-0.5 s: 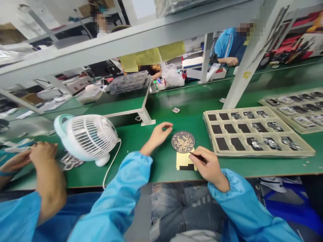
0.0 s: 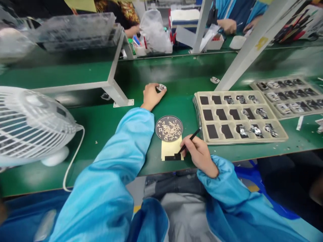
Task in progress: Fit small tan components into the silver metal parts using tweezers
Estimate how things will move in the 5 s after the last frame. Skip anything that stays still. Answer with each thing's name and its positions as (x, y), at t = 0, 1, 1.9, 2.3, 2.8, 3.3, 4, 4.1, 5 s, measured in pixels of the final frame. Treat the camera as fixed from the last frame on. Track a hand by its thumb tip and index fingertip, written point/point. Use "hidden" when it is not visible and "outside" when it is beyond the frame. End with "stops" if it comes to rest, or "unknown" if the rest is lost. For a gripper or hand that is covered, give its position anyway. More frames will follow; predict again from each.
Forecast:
black tweezers: (190, 140) (201, 133) (190, 134) (189, 135) (188, 134) (250, 112) (234, 93) (239, 90) (174, 121)
silver watch casing: (161, 87) (164, 123) (167, 133) (167, 132) (166, 132) (165, 126) (161, 127) (161, 126) (158, 123)
small circuit board module: (229, 99) (229, 99) (229, 99) (229, 99) (229, 99) (229, 99) hidden hidden (160, 124)
left hand: (165, 90)/(160, 87) (168, 133)/(166, 118) (168, 131)/(169, 126) (169, 130)/(169, 126) (167, 127)/(169, 125) (167, 128)/(165, 120) (164, 120)/(165, 121) (160, 117)/(165, 122) (153, 118)/(160, 114)
right hand: (184, 140)/(181, 145) (185, 137)/(187, 136) (177, 135)/(177, 133) (177, 135)/(176, 133) (179, 135)/(179, 134) (239, 108)/(227, 109) (232, 102)/(236, 99) (234, 97)/(239, 89) (158, 129)/(164, 130)

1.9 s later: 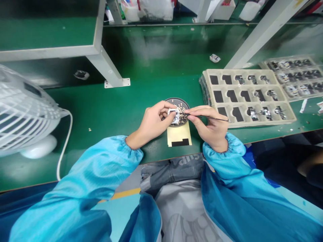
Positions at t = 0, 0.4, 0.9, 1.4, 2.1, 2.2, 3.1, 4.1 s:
black tweezers: (206, 116) (205, 117) (202, 116) (280, 87) (246, 72) (254, 67) (185, 101) (185, 100)
silver watch casing: (174, 116) (174, 116) (174, 115) (172, 108) (169, 109) (168, 109) (166, 104) (166, 102)
small circuit board module: (240, 79) (240, 79) (240, 79) (240, 79) hidden hidden (166, 106) (166, 105)
left hand: (176, 114)/(176, 109) (176, 114)/(176, 109) (176, 110)/(176, 108) (176, 110)/(172, 101) (173, 100)/(172, 103) (169, 97)/(172, 104) (160, 98)/(167, 94) (163, 99)/(167, 92)
right hand: (189, 118)/(190, 115) (188, 118)/(189, 115) (191, 118)/(191, 116) (270, 82)/(249, 86) (242, 82)/(247, 79) (247, 76)/(254, 66) (167, 111)/(172, 113) (169, 109)/(173, 110)

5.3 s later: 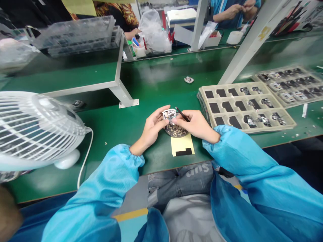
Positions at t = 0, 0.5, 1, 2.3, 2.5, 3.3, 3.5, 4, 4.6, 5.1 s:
black tweezers: (183, 115) (184, 112) (184, 111) (181, 113) (185, 114) (178, 118) (182, 117) (203, 138) (197, 134) (197, 133)
silver watch casing: (169, 115) (170, 115) (171, 116) (170, 116) (169, 118) (163, 115) (156, 110) (153, 100) (151, 90) (151, 90)
silver watch casing: (189, 79) (189, 79) (189, 79) (189, 79) (189, 79) (189, 79) (189, 79) (189, 79) (174, 100) (175, 121)
small circuit board module: (170, 116) (170, 116) (171, 117) (170, 116) (169, 118) (163, 115) (156, 110) hidden hidden hidden
left hand: (171, 120)/(170, 107) (173, 122)/(171, 108) (174, 121)/(172, 109) (171, 118)/(172, 115) (168, 119)/(171, 115) (163, 116)/(165, 113) (155, 110)/(156, 110) (166, 85)/(162, 75) (174, 108)/(167, 97) (178, 128)/(179, 112)
right hand: (171, 121)/(176, 123) (172, 119)/(176, 120) (172, 118)/(179, 122) (171, 119)/(173, 115) (175, 117)/(173, 113) (174, 119)/(173, 118) (178, 118)/(176, 117) (199, 135)/(196, 145) (191, 138)/(190, 137) (190, 137)/(191, 137)

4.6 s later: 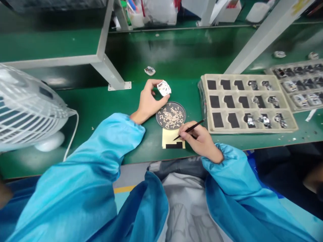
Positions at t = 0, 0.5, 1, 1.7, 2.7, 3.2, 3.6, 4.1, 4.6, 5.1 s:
black tweezers: (189, 130) (190, 128) (199, 123) (197, 120) (195, 120) (199, 123) (272, 76) (266, 77) (210, 108) (187, 118)
silver watch casing: (164, 88) (156, 119) (146, 123) (144, 125) (142, 126) (146, 130) (160, 128) (140, 142) (137, 132) (137, 132)
small circuit board module: (253, 85) (253, 85) (253, 85) (253, 85) (253, 85) (253, 85) hidden hidden hidden (170, 116)
left hand: (169, 97)/(163, 82) (171, 120)/(173, 102) (170, 119)/(170, 102) (172, 117)/(171, 112) (172, 114)/(171, 111) (171, 114)/(171, 110) (171, 116)/(167, 103) (165, 107)/(170, 109) (166, 114)/(170, 106) (169, 123)/(173, 104)
right hand: (182, 133)/(182, 132) (181, 132)/(183, 131) (190, 124)/(193, 123) (185, 120)/(188, 119) (180, 121)/(183, 119) (184, 127)/(189, 125) (257, 81)/(259, 84) (252, 88)/(261, 85) (194, 112)/(204, 107) (172, 122)/(179, 122)

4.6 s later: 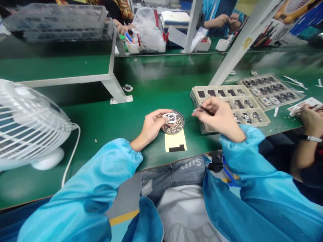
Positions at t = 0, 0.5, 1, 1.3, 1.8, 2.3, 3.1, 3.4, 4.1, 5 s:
black tweezers: (206, 110) (189, 119) (190, 120) (189, 119) (189, 118) (190, 119) (190, 118) (188, 118) (189, 117) (189, 120)
silver watch casing: (170, 118) (173, 118) (175, 119) (175, 120) (176, 120) (176, 120) (176, 121) (177, 122) (178, 122) (174, 123)
left hand: (170, 118)/(172, 112) (174, 125)/(175, 109) (177, 129)/(177, 110) (179, 128)/(178, 111) (179, 126)/(178, 112) (178, 126)/(178, 112) (179, 125)/(178, 114) (182, 126)/(182, 117) (181, 125)/(180, 120) (174, 123)/(178, 118)
right hand: (194, 114)/(200, 110) (176, 123)/(181, 124) (177, 125)/(180, 128) (178, 123)/(180, 126) (178, 122)/(180, 125) (178, 123)/(181, 125) (177, 123)/(183, 124) (178, 124)/(181, 120) (178, 125)/(182, 122) (180, 122)/(180, 120)

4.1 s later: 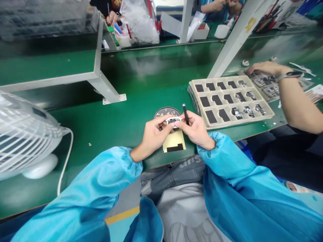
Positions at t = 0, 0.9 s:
left hand: (177, 124)/(176, 118) (170, 122)/(174, 117)

